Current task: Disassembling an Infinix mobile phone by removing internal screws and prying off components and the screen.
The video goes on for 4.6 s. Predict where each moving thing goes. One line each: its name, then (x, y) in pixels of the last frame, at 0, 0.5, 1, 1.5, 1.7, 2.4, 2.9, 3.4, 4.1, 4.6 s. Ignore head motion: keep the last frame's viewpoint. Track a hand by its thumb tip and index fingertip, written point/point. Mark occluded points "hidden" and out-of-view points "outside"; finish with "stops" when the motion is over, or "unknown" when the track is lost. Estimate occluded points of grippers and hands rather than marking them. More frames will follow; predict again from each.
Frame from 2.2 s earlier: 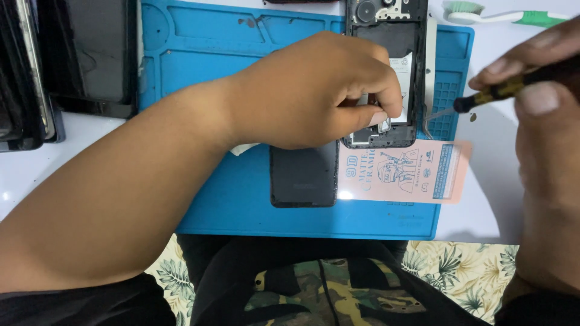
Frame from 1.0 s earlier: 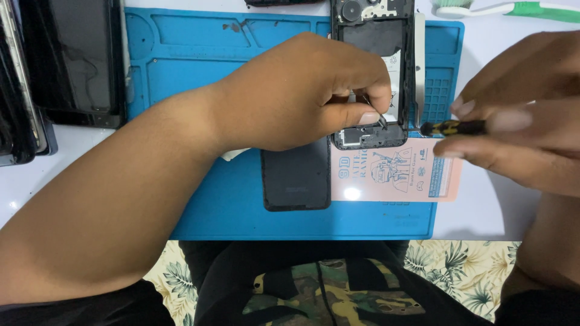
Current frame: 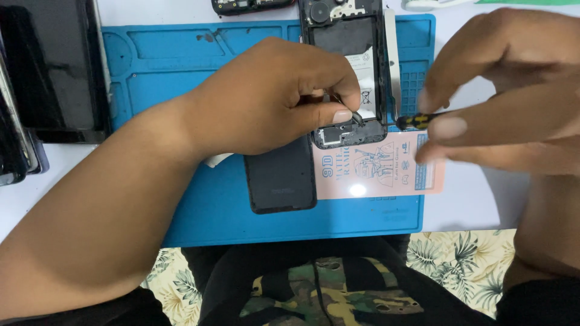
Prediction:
black and yellow screwdriver: (444, 119) (442, 104) (448, 109) (435, 118) (452, 108) (471, 73) (477, 62) (484, 61) (488, 55) (491, 57)
small metal magnet piece with screws: (353, 114) (353, 115) (353, 115) (354, 116) (354, 116) (359, 106) (359, 123) (361, 139) (392, 120) (390, 124)
dark phone back cover: (280, 176) (280, 176) (280, 176) (280, 176) (280, 176) (273, 173) (269, 174) (276, 176) (255, 81) (254, 82)
left hand: (344, 114)/(355, 107) (344, 113)/(352, 109) (346, 115)/(352, 110) (345, 115)/(350, 111) (345, 114)/(353, 110) (343, 108)/(353, 106) (341, 119)/(351, 120) (349, 135)/(358, 142) (368, 117)/(362, 142) (372, 124)/(385, 131)
right hand: (431, 152)/(423, 127) (427, 122)/(415, 89) (438, 121)/(407, 97) (437, 142)/(429, 102) (443, 133)/(415, 91) (462, 87)/(428, 73) (463, 73)/(443, 41) (469, 70)/(447, 53) (480, 60)/(452, 48) (486, 58)/(462, 43)

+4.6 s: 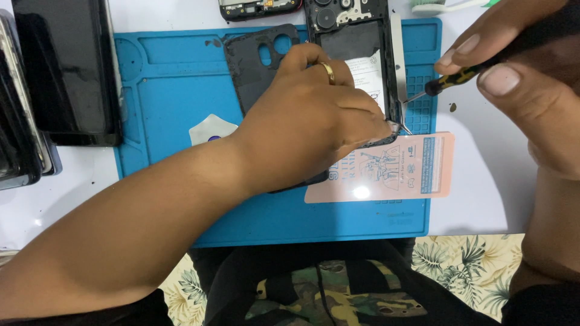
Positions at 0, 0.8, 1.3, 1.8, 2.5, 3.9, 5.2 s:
black and yellow screwdriver: (494, 62) (495, 57) (494, 57) (490, 81) (457, 78) (453, 129) (443, 155)
small metal magnet piece with screws: (392, 128) (400, 118) (403, 120) (389, 114) (371, 81) (368, 88) (370, 86)
dark phone back cover: (258, 86) (257, 84) (256, 85) (253, 72) (274, 168) stops
left hand: (375, 127)/(387, 135) (381, 116)/(391, 124) (378, 114)/(384, 133) (369, 112)/(369, 119) (358, 83)/(350, 86) (359, 86)/(361, 87) (360, 86)/(364, 81)
right hand: (488, 63)/(465, 48) (489, 56)/(471, 44) (489, 57)/(473, 43) (474, 84)/(476, 65) (421, 115)/(431, 48) (451, 146)/(439, 99) (442, 190)/(392, 173)

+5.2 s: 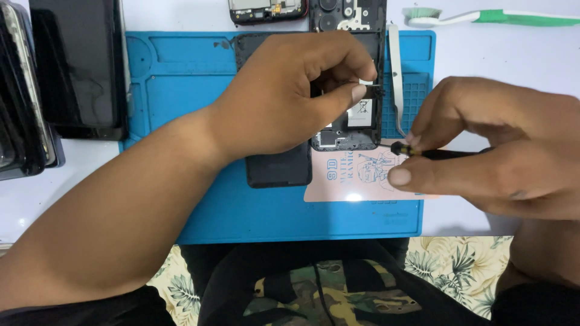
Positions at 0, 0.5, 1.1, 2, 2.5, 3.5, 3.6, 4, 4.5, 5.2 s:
black and yellow screwdriver: (440, 154) (423, 143) (431, 157) (439, 151) (445, 160) (431, 160) (419, 150) (432, 156) (430, 149) (438, 137)
small metal magnet piece with screws: (372, 88) (375, 84) (374, 84) (373, 86) (372, 85) (371, 89) (372, 88) (370, 89) (371, 94) (375, 110)
left hand: (363, 88)/(367, 84) (365, 87)/(369, 82) (363, 87)/(371, 78) (365, 86)/(369, 86) (366, 87)/(367, 84) (366, 91)/(359, 94) (365, 89)/(357, 95) (365, 90)/(356, 97) (362, 95)/(362, 97) (363, 114)/(375, 108)
right hand: (438, 187)/(391, 170) (417, 167)/(401, 144) (435, 173)/(401, 184) (434, 183)/(396, 164) (436, 170)/(401, 173) (449, 167)/(414, 163) (435, 180)/(409, 171) (432, 177)/(405, 167) (426, 163)/(417, 130) (438, 147)/(423, 141)

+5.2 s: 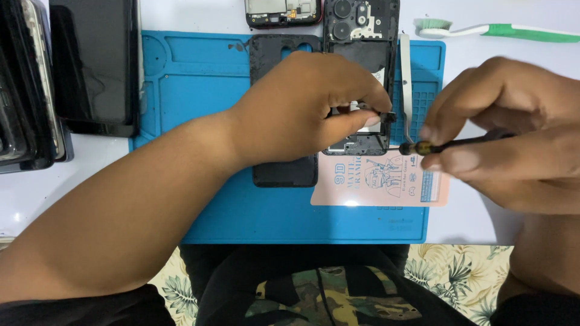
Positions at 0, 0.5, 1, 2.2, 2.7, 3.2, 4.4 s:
black and yellow screwdriver: (449, 145) (501, 113) (496, 96) (436, 139) (430, 159) (395, 154) (371, 155)
small metal magnet piece with screws: (386, 117) (389, 130) (390, 125) (371, 74) (379, 85) (376, 74) (380, 88)
left hand: (374, 120)/(386, 114) (379, 132)/(382, 133) (376, 132)/(381, 130) (356, 74)/(346, 82) (371, 86)/(360, 84) (372, 74)/(361, 69) (379, 87)/(368, 84)
right hand: (447, 155)/(434, 148) (486, 112)/(462, 119) (505, 94)/(488, 79) (437, 145)/(431, 122) (442, 157)/(441, 133) (394, 153)/(411, 124) (386, 155)/(399, 144)

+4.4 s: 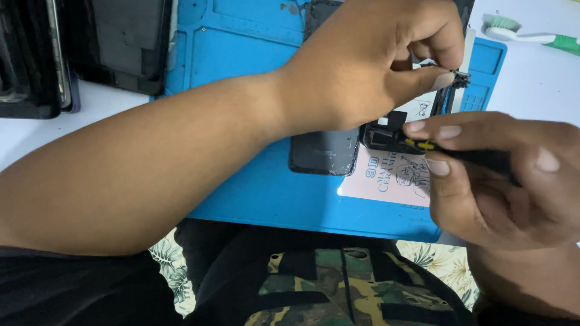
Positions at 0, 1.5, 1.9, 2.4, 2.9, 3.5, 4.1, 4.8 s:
black and yellow screwdriver: (453, 153) (425, 146) (431, 134) (435, 147) (449, 136) (448, 144) (446, 155) (450, 148)
small metal magnet piece with screws: (459, 79) (468, 70) (468, 62) (466, 65) (467, 61) (465, 62) (464, 61) (432, 36)
left hand: (457, 77)/(447, 72) (470, 70)/(451, 68) (464, 60)/(449, 64) (456, 59)/(449, 63) (457, 57)/(444, 63) (457, 59)/(442, 65) (452, 59)/(442, 62) (431, 26)/(457, 26)
right hand: (449, 153)/(539, 152) (418, 151)/(446, 141) (416, 144)/(454, 124) (416, 154)/(479, 145) (435, 154)/(499, 131) (412, 157)/(483, 168) (414, 164)/(479, 164) (424, 155)/(479, 142)

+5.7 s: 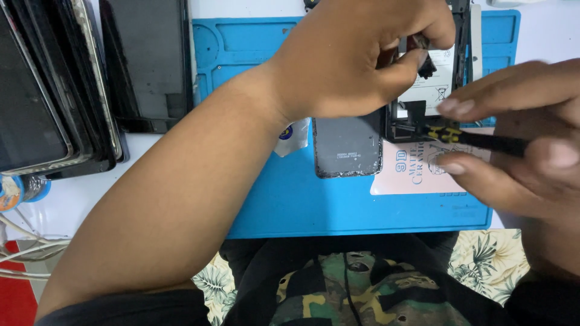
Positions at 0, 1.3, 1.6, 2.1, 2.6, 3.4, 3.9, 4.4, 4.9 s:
black and yellow screwdriver: (480, 140) (531, 85) (528, 90) (521, 104) (442, 139) (455, 101) (515, 117) (497, 136) (490, 142)
small metal magnet piece with screws: (424, 60) hidden hidden (418, 110) (435, 56) (426, 79) (423, 76) (421, 77) (420, 79)
left hand: (418, 48)/(428, 58) (382, 110)/(388, 124) (383, 108)/(382, 122) (412, 93)/(418, 105) (424, 39)/(423, 49) (435, 56)/(435, 64) (433, 52)/(427, 62) stops
right hand: (444, 147)/(504, 129) (577, 83)/(561, 66) (569, 91)/(556, 80) (525, 113)/(518, 89) (422, 145)/(418, 124) (452, 76)/(448, 74) (576, 120)/(526, 90) (487, 143)/(483, 103) (488, 152)/(494, 103)

